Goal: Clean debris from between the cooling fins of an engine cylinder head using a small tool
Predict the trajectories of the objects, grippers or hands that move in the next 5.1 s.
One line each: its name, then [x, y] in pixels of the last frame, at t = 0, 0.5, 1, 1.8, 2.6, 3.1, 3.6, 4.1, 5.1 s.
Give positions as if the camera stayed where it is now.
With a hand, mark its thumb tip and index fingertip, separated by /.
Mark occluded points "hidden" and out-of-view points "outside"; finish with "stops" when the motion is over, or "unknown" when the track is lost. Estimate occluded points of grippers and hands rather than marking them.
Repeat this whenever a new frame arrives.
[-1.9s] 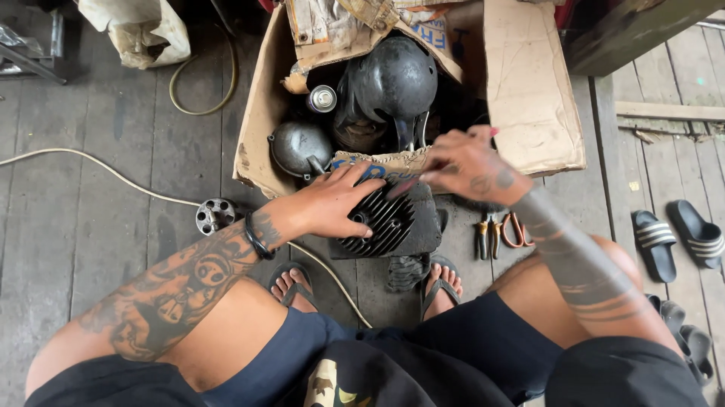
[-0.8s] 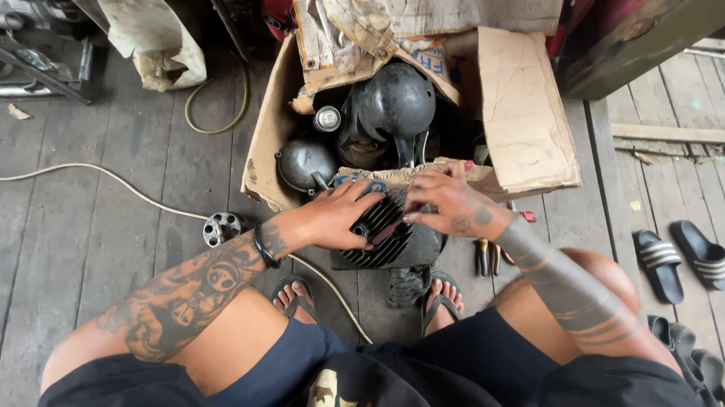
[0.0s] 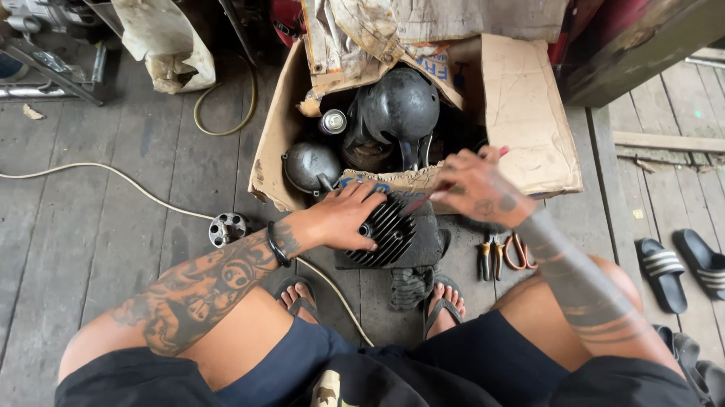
red toothbrush: [453, 182] [449, 185] [431, 201] [454, 173] [419, 205] [456, 173] [425, 199] [449, 172] [443, 179]
left hand: [373, 246]/[382, 198] [372, 244]/[382, 196] [373, 244]/[383, 196] [372, 246]/[380, 197] [371, 245]/[381, 199] [373, 241]/[380, 183] [368, 254]/[381, 185] [369, 263]/[385, 185] [371, 263]/[384, 185]
right hand: [430, 202]/[435, 193] [428, 204]/[432, 196] [418, 211]/[423, 205] [432, 193]/[436, 184] [410, 212]/[414, 209] [432, 195]/[438, 188] [413, 215]/[415, 203] [429, 192]/[434, 187] [423, 196]/[430, 191]

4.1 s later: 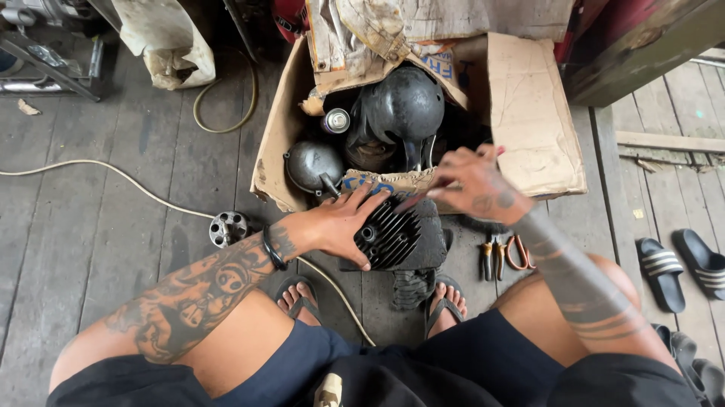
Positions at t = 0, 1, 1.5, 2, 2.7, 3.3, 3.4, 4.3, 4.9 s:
red toothbrush: [450, 180] [443, 187] [439, 194] [440, 203] [441, 189] [458, 180] [429, 208] [442, 197] [464, 189]
left hand: [367, 270]/[384, 191] [369, 270]/[384, 191] [370, 270]/[383, 187] [370, 272]/[383, 190] [142, 171]/[252, 191] [377, 272]/[384, 194] [375, 269]/[382, 194] [363, 272]/[387, 191] [376, 284]/[390, 193]
right hand: [429, 200]/[434, 195] [423, 204]/[430, 198] [424, 210]/[425, 208] [425, 216]/[426, 207] [423, 205]/[424, 199] [435, 201]/[437, 190] [419, 217]/[419, 208] [424, 213]/[427, 205] [444, 208]/[444, 197]

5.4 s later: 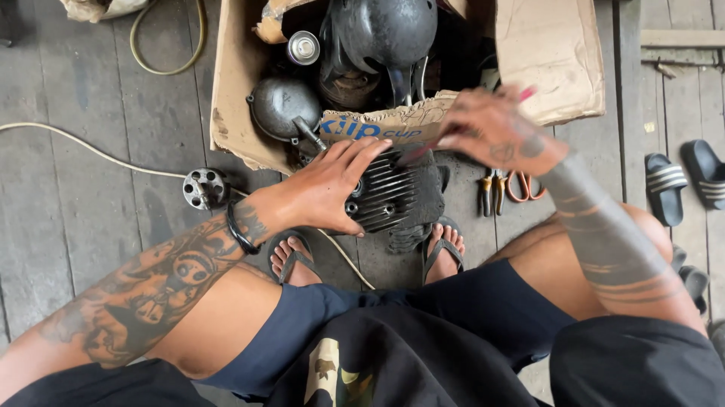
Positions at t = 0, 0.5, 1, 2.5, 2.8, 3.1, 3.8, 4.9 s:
red toothbrush: [464, 129] [461, 122] [453, 113] [467, 114] [472, 122] [456, 128] [451, 137] [440, 134]
left hand: [359, 234]/[386, 137] [358, 237]/[383, 138] [358, 235]/[380, 137] [358, 235]/[386, 145] [343, 236]/[387, 157] [331, 236]/[387, 162] [370, 240]/[384, 148] [370, 238]/[382, 147]
right hand: [442, 148]/[441, 140] [430, 144]/[436, 135] [418, 137]/[428, 133] [444, 138]/[441, 121] [445, 143]/[445, 128] [431, 158]/[434, 149] [427, 164]/[424, 149] [415, 157]/[419, 142]

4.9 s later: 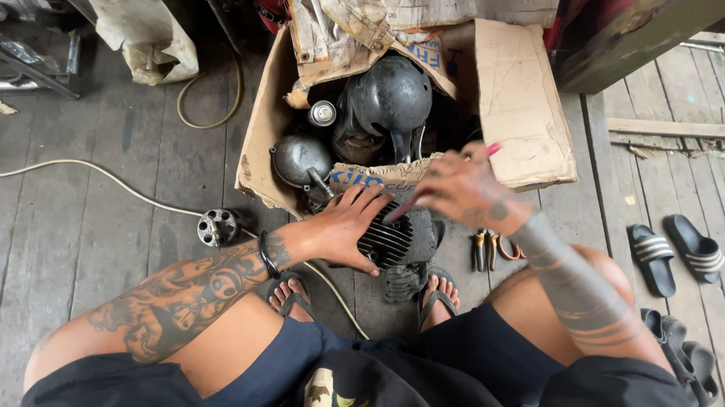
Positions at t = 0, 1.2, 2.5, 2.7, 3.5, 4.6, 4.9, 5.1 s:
red toothbrush: [441, 184] [441, 188] [423, 210] [446, 178] [422, 209] [453, 174] [452, 173] [423, 209]
left hand: [378, 273]/[391, 194] [364, 274]/[385, 183] stops
right hand: [420, 202]/[423, 190] [417, 210]/[419, 199] [405, 222]/[402, 216] [415, 206]/[416, 198] [405, 227]/[399, 218] [420, 203]/[423, 194] [418, 203]/[424, 192] [404, 230]/[407, 220]

